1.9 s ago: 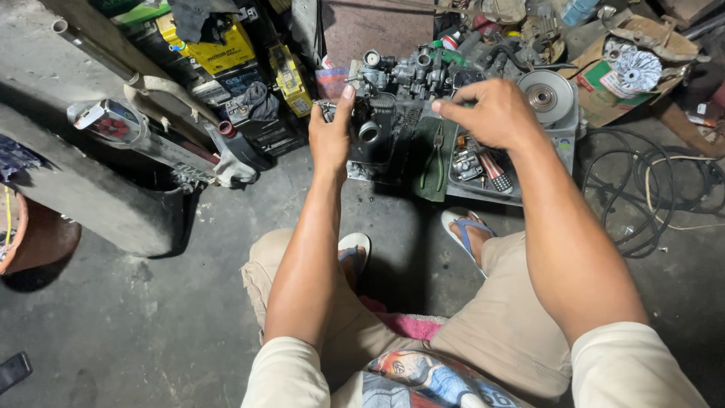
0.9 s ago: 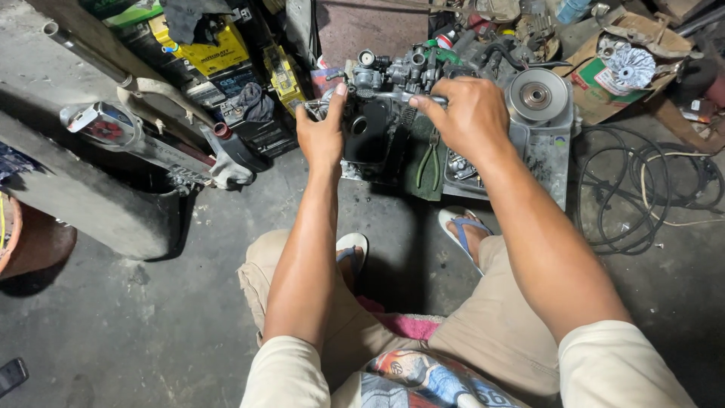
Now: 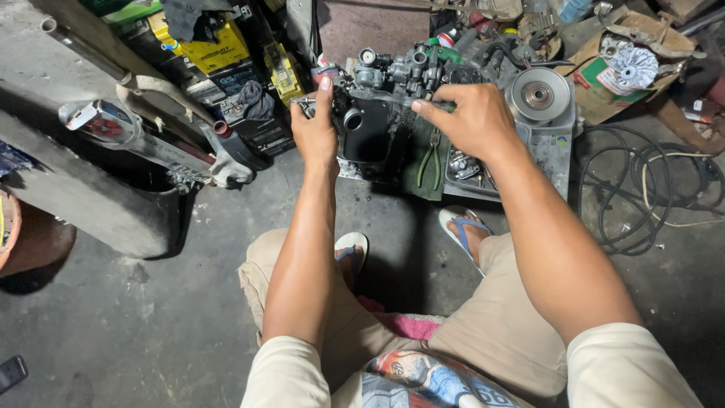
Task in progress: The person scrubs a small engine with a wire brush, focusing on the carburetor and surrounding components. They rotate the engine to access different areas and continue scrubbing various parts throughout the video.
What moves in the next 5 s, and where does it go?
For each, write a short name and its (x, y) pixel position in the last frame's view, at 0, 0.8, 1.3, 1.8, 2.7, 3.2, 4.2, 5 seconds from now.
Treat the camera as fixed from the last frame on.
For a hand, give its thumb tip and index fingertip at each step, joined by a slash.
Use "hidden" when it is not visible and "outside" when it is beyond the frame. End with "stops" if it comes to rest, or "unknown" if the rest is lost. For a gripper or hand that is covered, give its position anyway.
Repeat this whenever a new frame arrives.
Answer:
gray metal carburetor: (334, 107) (335, 108) (318, 97) (329, 103) (340, 111) stops
left hand: (324, 87)/(325, 95) (350, 90)/(321, 96) (330, 81)/(307, 88) (314, 88)/(318, 90) (353, 90)/(327, 101) (359, 97)/(329, 98) (362, 92)/(330, 93) (354, 95)/(333, 98)
right hand: (418, 105)/(438, 100) (422, 113)/(433, 122) (429, 116)/(438, 140) (423, 102)/(429, 110) (431, 114)/(432, 120) (435, 118)/(437, 139) (432, 117)/(436, 138) (423, 118)/(428, 118)

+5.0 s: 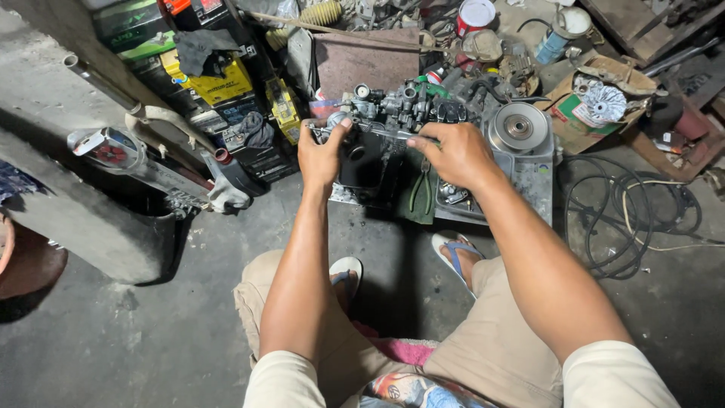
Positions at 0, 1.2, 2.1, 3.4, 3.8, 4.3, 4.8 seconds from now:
gray metal carburetor: (338, 130) (311, 121) (322, 128) (333, 131) (343, 131) (350, 128) (350, 128)
green-handled wire brush: (404, 137) (384, 138) (394, 139) (403, 144) (416, 134) (407, 162) (405, 162)
left hand: (350, 121)/(330, 124) (327, 112)/(296, 116) (334, 115)/(310, 118) (343, 116)/(321, 122) (334, 116)/(325, 125) (336, 114)/(333, 124) (334, 111)/(331, 122)
right hand: (414, 142)/(419, 142) (397, 146)/(402, 158) (412, 147)/(413, 151) (417, 150)/(418, 162) (424, 149)/(428, 146) (408, 168)/(408, 162) (404, 170)/(406, 163)

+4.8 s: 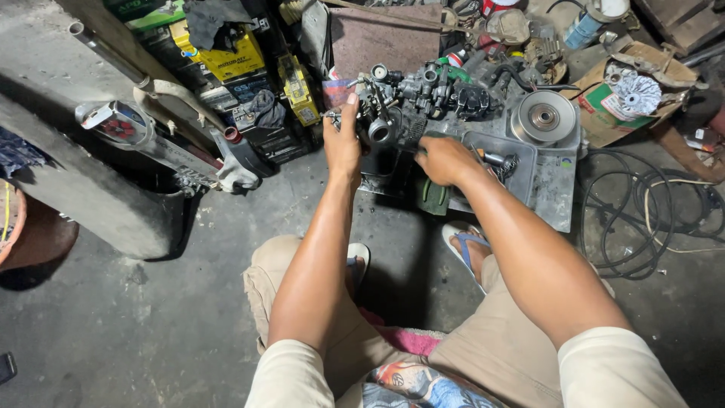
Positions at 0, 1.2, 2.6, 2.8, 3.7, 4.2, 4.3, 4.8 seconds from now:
green-handled wire brush: (423, 151) (420, 100) (430, 94) stops
left hand: (353, 94)/(348, 105) (328, 84)/(352, 95) (341, 97)/(346, 95) (351, 99)/(351, 98) stops
right hand: (422, 159)/(423, 152) (433, 105)/(447, 110) (441, 100)/(460, 105) (439, 99)/(453, 111) stops

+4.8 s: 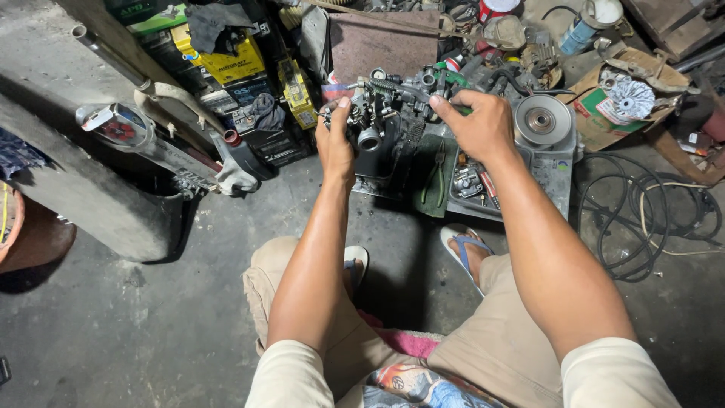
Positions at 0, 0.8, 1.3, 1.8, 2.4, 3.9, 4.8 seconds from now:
right hand: (438, 102)/(451, 116) (438, 100)/(450, 115) (439, 101)/(452, 118) (437, 100)/(451, 116) (438, 99)/(450, 114) (439, 108)/(453, 121) (442, 99)/(459, 99)

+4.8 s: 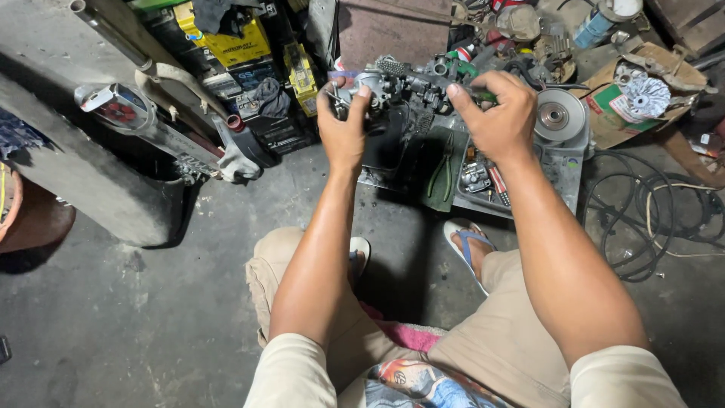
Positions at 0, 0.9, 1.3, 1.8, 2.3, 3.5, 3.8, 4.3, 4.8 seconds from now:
gray metal carburetor: (361, 99) (387, 105) (399, 110) (398, 109) (395, 99) (383, 98) (386, 97) (371, 103) (378, 105)
green-handled wire brush: (439, 82) (463, 90) (476, 84) (484, 77) (489, 72) (469, 75) (480, 67) (469, 78) (434, 131)
left hand: (363, 94)/(345, 82) (413, 124)/(369, 78) (415, 132)/(382, 83) (413, 134)/(379, 79) (404, 125)/(374, 77) (406, 116)/(354, 78) (407, 117)/(357, 77) (368, 93)/(339, 102) (344, 90)/(367, 111)
right hand: (456, 90)/(472, 91) (461, 94)/(493, 94) (482, 87)/(524, 82) (489, 80)/(528, 68) (499, 72)/(527, 78) (478, 75)/(509, 80) (491, 72)/(517, 85) (485, 84)/(497, 91) (434, 140)/(439, 138)

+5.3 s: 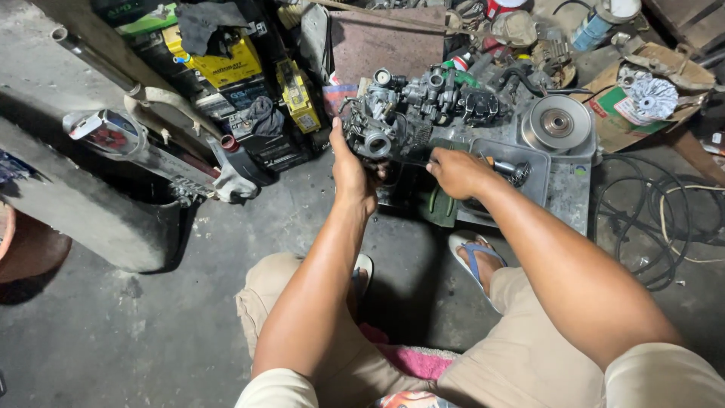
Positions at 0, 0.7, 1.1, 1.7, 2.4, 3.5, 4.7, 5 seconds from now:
green-handled wire brush: (427, 164) (428, 170) (430, 172) (430, 168) (432, 165) (443, 165) (444, 161) (441, 157)
right hand: (434, 167)/(438, 168) (435, 177)/(439, 174) (437, 177)/(440, 172) (437, 174)/(440, 171) (440, 164)/(445, 174) (451, 161)/(454, 178) stops

